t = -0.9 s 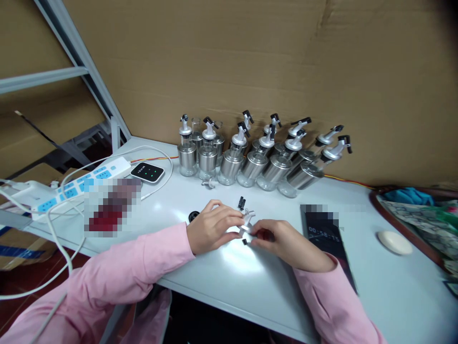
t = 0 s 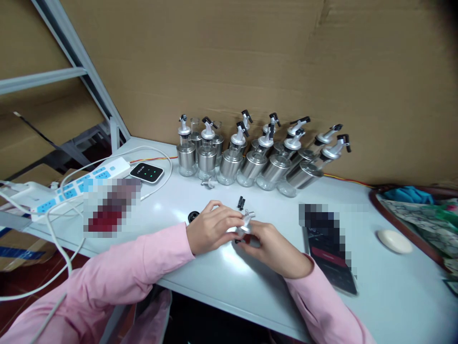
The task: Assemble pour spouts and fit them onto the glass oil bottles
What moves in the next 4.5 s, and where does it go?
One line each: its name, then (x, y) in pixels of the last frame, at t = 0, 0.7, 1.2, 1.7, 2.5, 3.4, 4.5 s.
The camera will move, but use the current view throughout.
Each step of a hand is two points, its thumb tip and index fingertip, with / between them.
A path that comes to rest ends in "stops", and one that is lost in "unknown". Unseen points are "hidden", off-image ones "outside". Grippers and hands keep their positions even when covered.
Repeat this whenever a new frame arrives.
silver pour spout body: (245, 226) (246, 225) (247, 224) (248, 226) (248, 223) (250, 224) (260, 221)
small black spout tip: (237, 241) (259, 215) (258, 213) (258, 215) (259, 213) (261, 217) (272, 211)
right hand: (241, 243)/(237, 244) (256, 217)/(263, 219) (259, 215)/(261, 214) (260, 215)/(260, 212) (260, 216)/(261, 214) (263, 215)/(247, 216) (272, 211)/(259, 211)

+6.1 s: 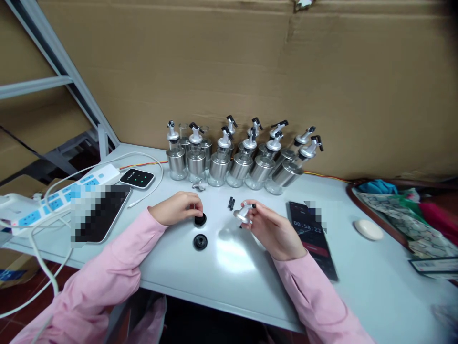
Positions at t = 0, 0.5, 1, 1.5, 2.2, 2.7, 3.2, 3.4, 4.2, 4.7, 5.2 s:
silver pour spout body: (243, 215) (245, 214) (237, 222) (240, 225) (241, 211) (232, 214) (231, 220) (231, 219) (229, 222) (224, 213) (226, 211)
small black spout tip: (254, 206) (256, 204) (244, 212) (250, 217) (256, 205) (249, 209) (246, 213) (245, 214) (242, 216) hidden hidden
black ribbed stopper: (200, 219) (204, 217) (218, 211) (222, 212) (222, 213) (222, 219) (222, 225) (222, 225) (222, 227) (222, 220) (227, 217)
left hand: (203, 214)/(200, 216) (206, 210)/(205, 213) (210, 206)/(212, 209) (211, 212)/(215, 213) (220, 222)/(215, 216) (224, 229)/(219, 217) (226, 239)/(234, 214) (226, 237)/(232, 216) (223, 236)/(231, 217) (227, 233)/(223, 210) (223, 227)/(221, 211)
right hand: (254, 203)/(245, 202) (255, 202)/(247, 202) (244, 211)/(231, 210) (249, 214)/(239, 215) (256, 203)/(245, 202) (249, 207)/(238, 204) (248, 212)/(237, 210) (247, 211)/(237, 209) (243, 214)/(234, 211) (228, 220)/(230, 214) (229, 222)/(231, 214)

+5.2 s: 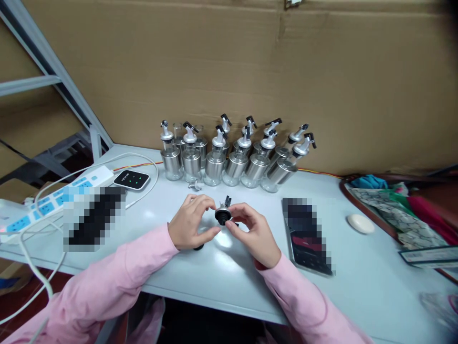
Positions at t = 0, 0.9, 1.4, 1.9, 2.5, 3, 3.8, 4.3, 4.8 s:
silver pour spout body: (223, 211) (217, 217) (218, 218) stops
black ribbed stopper: (223, 218) (217, 224) (218, 225) (217, 224) (218, 227) stops
left hand: (219, 227)/(218, 212) (212, 231)/(209, 229) (212, 232)/(206, 231) stops
right hand: (225, 222)/(227, 214) (224, 231)/(218, 216) (224, 234)/(216, 217) (222, 234)/(216, 217) (223, 237)/(216, 221) (223, 237)/(216, 222) (222, 237)/(217, 225) stops

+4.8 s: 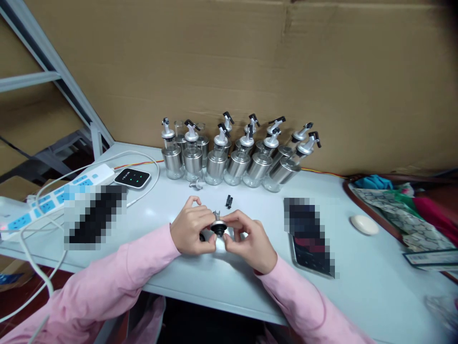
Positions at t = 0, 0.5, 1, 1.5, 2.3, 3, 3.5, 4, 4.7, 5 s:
silver pour spout body: (218, 222) (227, 213) (220, 209) (218, 214) (212, 214) (215, 214) (219, 220) stops
small black spout tip: hidden (229, 197) (217, 196) (220, 201) (219, 206) (220, 201) (223, 209) (222, 208) hidden hidden
black ribbed stopper: (219, 230) (225, 222) (220, 219) (211, 220) (204, 218) (208, 218) (214, 224) stops
left hand: (213, 235)/(208, 233) (222, 231)/(225, 210) (219, 223)/(219, 212) (207, 229)/(216, 217) (202, 223)/(211, 217) (224, 224)/(217, 216) (226, 233)/(226, 199) (226, 234)/(221, 191) (226, 232)/(231, 201) (225, 233)/(228, 203)
right hand: (224, 238)/(220, 225) (228, 230)/(234, 217) (242, 210)/(241, 208) (231, 214)/(228, 206) (240, 212)/(236, 213) (236, 210)/(233, 198) (238, 212)/(234, 196) (233, 217)/(226, 202) (232, 218)/(224, 204) (232, 218)/(222, 210)

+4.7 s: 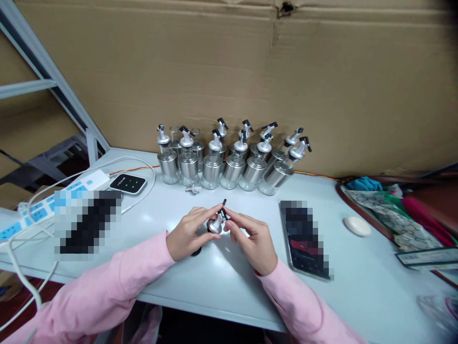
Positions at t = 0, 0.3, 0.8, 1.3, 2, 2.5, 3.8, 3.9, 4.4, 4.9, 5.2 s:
black L-shaped spout lever: (225, 214) (224, 216) (225, 218) (226, 219) (227, 221) (227, 222) (227, 224) (227, 224) (225, 215) stops
left hand: (221, 237)/(226, 205) (220, 238)/(224, 208) (220, 242)/(223, 208) (222, 244)/(225, 212) (222, 246)/(226, 214) (222, 247)/(225, 213) (222, 248)/(226, 215) (222, 248)/(226, 215) (220, 237)/(224, 207) (223, 245)/(226, 208) (223, 247)/(223, 210)
right hand: (227, 223)/(220, 209) (227, 222)/(218, 215) (228, 223)/(216, 219) (229, 226)/(217, 225) (229, 228)/(217, 225) (230, 228)/(217, 223) (227, 231)/(217, 229) (228, 231)/(218, 229) (228, 222)/(215, 223) (223, 222)/(223, 233) (222, 224)/(219, 231)

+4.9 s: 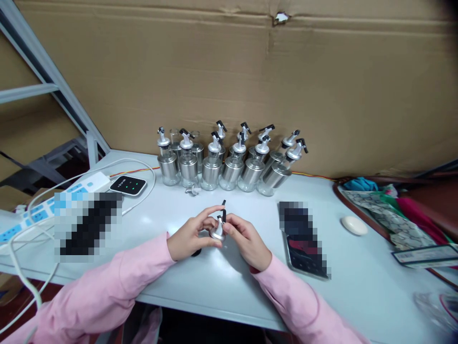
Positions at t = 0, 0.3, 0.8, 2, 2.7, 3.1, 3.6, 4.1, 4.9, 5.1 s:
silver pour spout body: (218, 231) (216, 230) (216, 225) (215, 228) (215, 232) (216, 233) (216, 228) (215, 224) (213, 223) (211, 217)
black L-shaped spout lever: (224, 216) (223, 217) (229, 215) (223, 217) (223, 221) (223, 223) (229, 216) (227, 211) (223, 261) (223, 261)
left hand: (222, 245)/(225, 209) (222, 247)/(222, 211) (220, 238)/(220, 200) (220, 242)/(220, 208) (221, 248)/(222, 217) (222, 251)/(225, 218) (219, 247)/(222, 207) (219, 237)/(218, 200) (214, 236)/(222, 212) (214, 229)/(219, 206)
right hand: (222, 222)/(222, 233) (222, 224)/(218, 232) (226, 220)/(225, 231) (227, 221)/(227, 220) (226, 229)/(215, 221) (221, 232)/(217, 229) (223, 223)/(226, 237) (229, 214)/(227, 227) (223, 225)/(221, 224) (225, 218)/(225, 220)

